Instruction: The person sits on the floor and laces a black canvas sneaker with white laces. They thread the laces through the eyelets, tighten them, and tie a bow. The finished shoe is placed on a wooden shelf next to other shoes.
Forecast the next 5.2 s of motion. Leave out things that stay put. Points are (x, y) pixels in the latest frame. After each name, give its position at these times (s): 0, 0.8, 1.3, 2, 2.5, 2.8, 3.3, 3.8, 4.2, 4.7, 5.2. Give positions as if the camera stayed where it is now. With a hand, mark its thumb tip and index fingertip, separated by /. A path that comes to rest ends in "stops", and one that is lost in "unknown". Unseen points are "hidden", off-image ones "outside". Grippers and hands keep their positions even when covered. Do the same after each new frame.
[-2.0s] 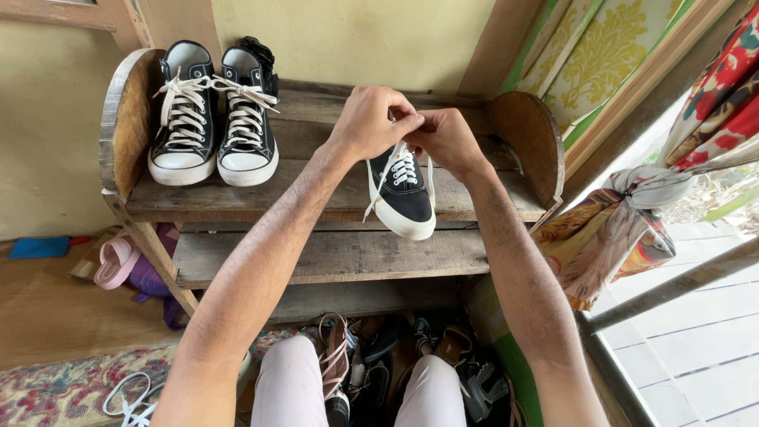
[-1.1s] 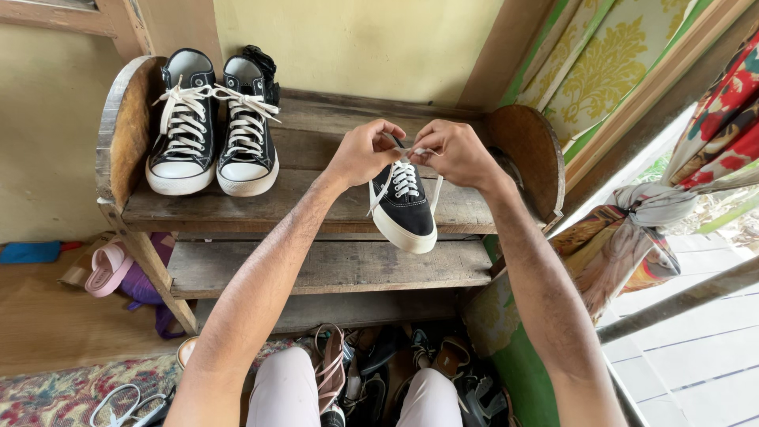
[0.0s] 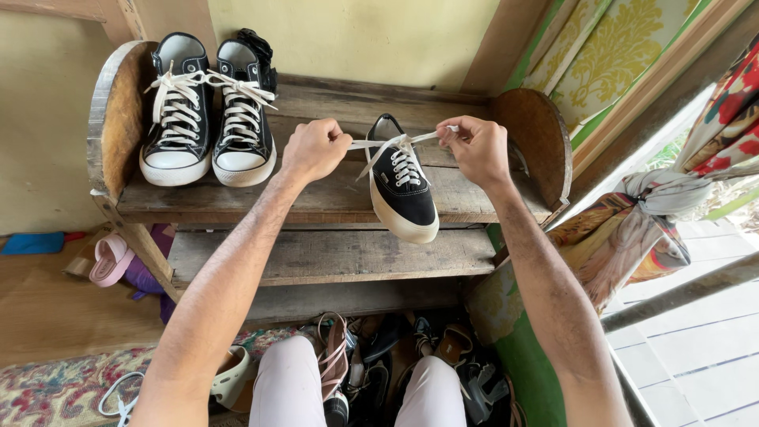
black low-top sneaker with white laces: (401, 180) (394, 183) (389, 182) (343, 124) (306, 124) (307, 130) (304, 134) (306, 135) (305, 135) (308, 134) (312, 134)
left hand: (344, 140)/(338, 149) (324, 180)/(315, 180) (382, 229)/(367, 237) (293, 191)/(279, 189) (257, 186)/(254, 184) stops
right hand: (443, 132)/(440, 127) (447, 173)/(445, 174) (420, 214)/(421, 206) (381, 176)/(375, 159) (325, 155)/(335, 151) (327, 159)/(338, 155) (322, 160)/(339, 156) (324, 167)/(335, 157) (326, 166)/(335, 158) (328, 165)/(340, 161) (331, 169)/(345, 162)

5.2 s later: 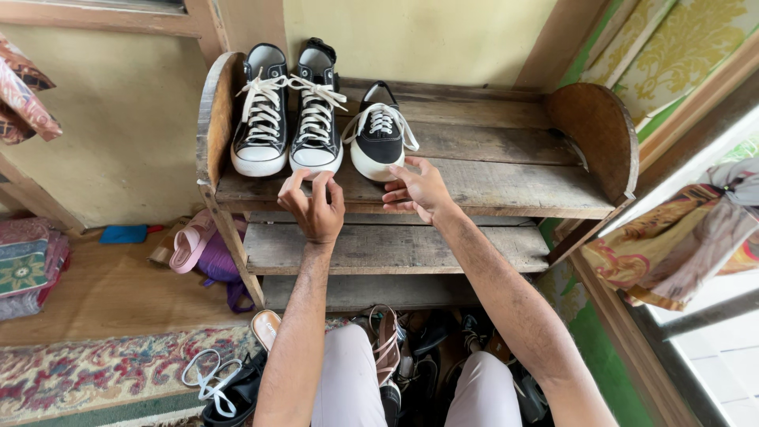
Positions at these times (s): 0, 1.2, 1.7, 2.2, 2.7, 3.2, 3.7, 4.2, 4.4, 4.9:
left hand: (328, 178)/(328, 176) (368, 187)/(366, 170) (385, 205)/(387, 197) (413, 242)/(414, 237) (421, 284)/(420, 279) (382, 358)/(378, 353) (339, 415)/(338, 409) outside outside outside
right hand: (393, 165)/(403, 160) (414, 182)/(424, 167) (420, 192)/(426, 175) (447, 223)/(443, 212) (448, 264)/(439, 256) (403, 320)/(394, 312) (377, 364)/(369, 359) (364, 399)/(356, 393) (368, 398)/(360, 393) outside/(364, 417)

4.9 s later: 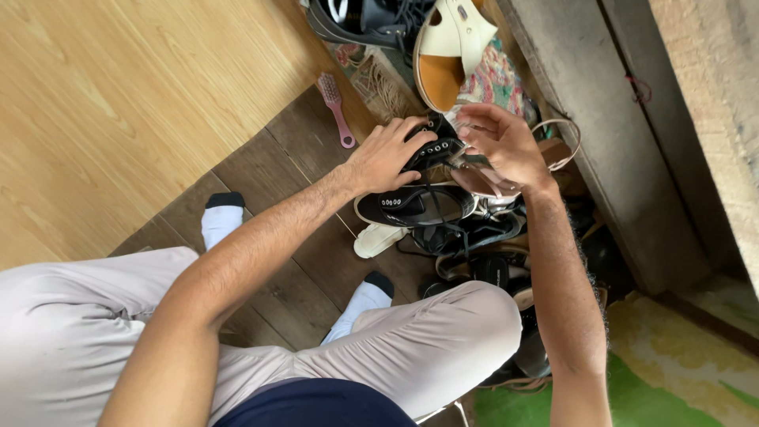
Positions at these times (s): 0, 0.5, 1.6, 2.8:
black low-top sneaker without laces: (415, 205) (415, 205) (391, 143) (182, 98)
left hand: (415, 178)/(431, 137) (405, 167)/(412, 143) (409, 175)/(412, 171) (263, 166)/(273, 82)
right hand: (464, 135)/(461, 112) (428, 151)/(436, 134) (458, 163)/(453, 146) (328, 82)/(323, 71)

